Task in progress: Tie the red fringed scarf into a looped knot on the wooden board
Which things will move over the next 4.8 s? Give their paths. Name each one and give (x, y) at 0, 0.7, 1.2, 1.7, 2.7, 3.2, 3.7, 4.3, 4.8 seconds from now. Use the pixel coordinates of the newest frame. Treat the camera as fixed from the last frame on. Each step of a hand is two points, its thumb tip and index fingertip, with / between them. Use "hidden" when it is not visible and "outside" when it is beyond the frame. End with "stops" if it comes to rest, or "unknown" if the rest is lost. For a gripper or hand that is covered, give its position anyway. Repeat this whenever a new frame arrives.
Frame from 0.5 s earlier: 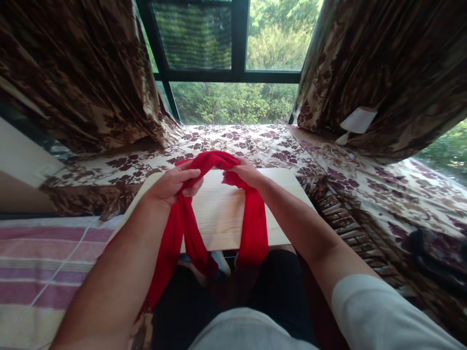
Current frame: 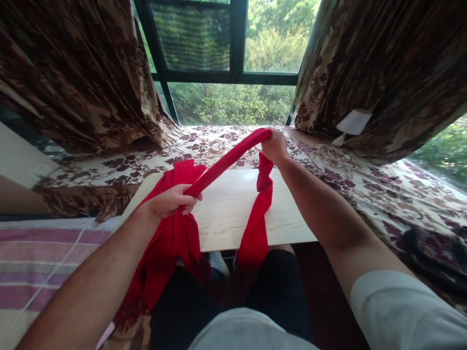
red fringed scarf: (230, 158) (234, 158) (233, 176) (237, 153) (248, 188) (243, 181) (241, 191) (241, 183) (242, 185)
left hand: (197, 204)/(200, 200) (196, 209)/(194, 209) (201, 194)/(201, 193) (213, 178)/(207, 170) (205, 218)/(199, 211) (203, 220)/(202, 219) (199, 217)/(199, 218) (213, 221)/(203, 205) (241, 249)/(242, 246)
right hand: (260, 138)/(261, 139) (271, 123)/(272, 121) (253, 166)/(251, 158) (257, 166)/(258, 159) (254, 238)/(247, 216) (260, 214)/(247, 194) (243, 224)/(239, 214) (245, 210)/(241, 210) (247, 220)/(241, 218)

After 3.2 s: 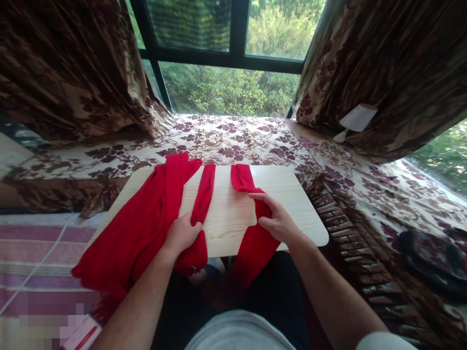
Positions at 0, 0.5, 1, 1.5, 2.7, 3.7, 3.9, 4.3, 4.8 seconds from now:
red fringed scarf: (244, 181) (241, 191) (241, 182) (243, 186) (213, 205) (224, 203) (226, 199) (238, 203) (242, 216)
left hand: (198, 222)/(198, 221) (194, 219)/(194, 219) (210, 224)/(199, 206) (242, 261)/(243, 256) (133, 200)/(134, 176) (181, 179)/(180, 177) (187, 167)/(191, 170) (225, 204)/(222, 205) (236, 206)/(240, 200)
right hand: (263, 220)/(249, 197) (242, 228)/(239, 216) (244, 212)/(241, 211) (248, 225)/(242, 223) (266, 208)/(265, 207) (249, 244)/(239, 234) (247, 192)/(243, 186) (254, 184)/(254, 181) (250, 190)/(248, 173)

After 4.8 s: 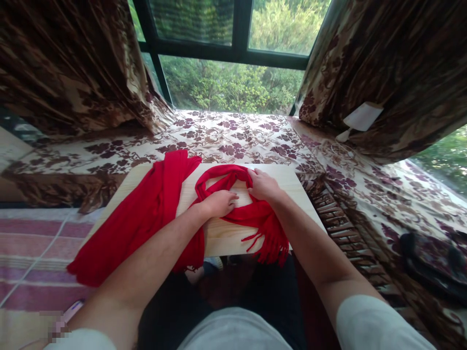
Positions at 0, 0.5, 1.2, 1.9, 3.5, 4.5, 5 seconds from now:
red fringed scarf: (241, 215) (237, 212) (230, 214) (233, 208) (232, 218) (228, 218) (226, 217)
left hand: (234, 205)/(238, 199) (224, 197)/(215, 196) (212, 222)/(227, 197) (217, 192)/(221, 183) (208, 193)/(207, 179) (209, 237)/(205, 219) (197, 235)/(196, 224)
right hand: (249, 189)/(247, 171) (253, 185)/(266, 180) (239, 191)/(240, 179) (249, 191)/(247, 182) (263, 226)/(265, 201) (247, 230)/(248, 219) (252, 233)/(252, 225)

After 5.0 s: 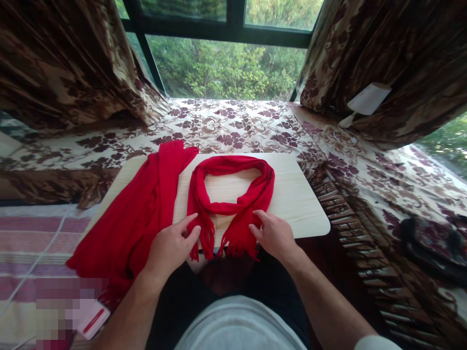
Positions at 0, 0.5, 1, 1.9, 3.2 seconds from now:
left hand: (196, 227)/(196, 217) (219, 215)/(211, 201) (231, 190)/(238, 184) (175, 171)/(179, 171) (195, 178)/(193, 174)
right hand: (253, 224)/(253, 215) (243, 200)/(248, 187) (243, 172)/(240, 167) (280, 165)/(278, 167) (275, 166)/(275, 175)

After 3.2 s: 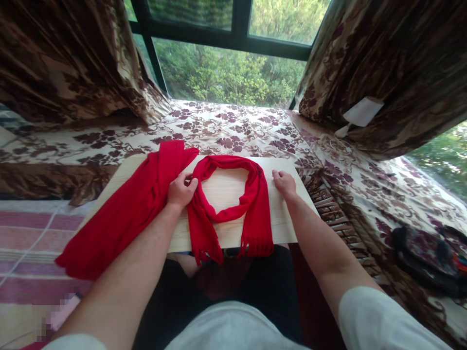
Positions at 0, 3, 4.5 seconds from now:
left hand: (195, 179)/(193, 175) (196, 180)/(196, 183) (200, 182)/(196, 184)
right hand: (273, 171)/(273, 180) (263, 164)/(263, 164) (258, 236)/(251, 235)

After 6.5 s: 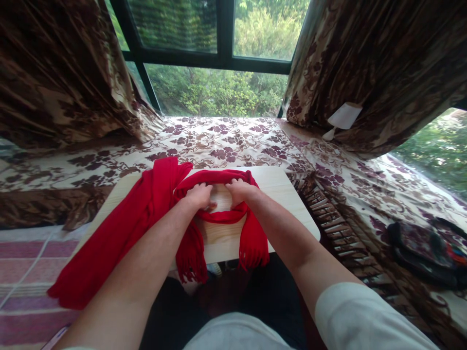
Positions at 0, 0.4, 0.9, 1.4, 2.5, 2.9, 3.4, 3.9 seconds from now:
red fringed scarf: (221, 217) (222, 218) (221, 218) (221, 218) (230, 221) (229, 219) (226, 214) (216, 216)
left hand: (217, 205)/(213, 190) (216, 205)/(214, 195) (171, 201)/(170, 201) (189, 226)/(189, 226) (226, 231)/(231, 217) (224, 229)/(231, 221) (219, 210)/(220, 212) (196, 230)/(179, 217)
right hand: (233, 211)/(226, 187) (233, 212)/(226, 188) (262, 180)/(260, 186) (264, 195)/(262, 201) (265, 233)/(259, 236) (233, 195)/(234, 192) (238, 226)/(246, 221) (225, 231)/(221, 214)

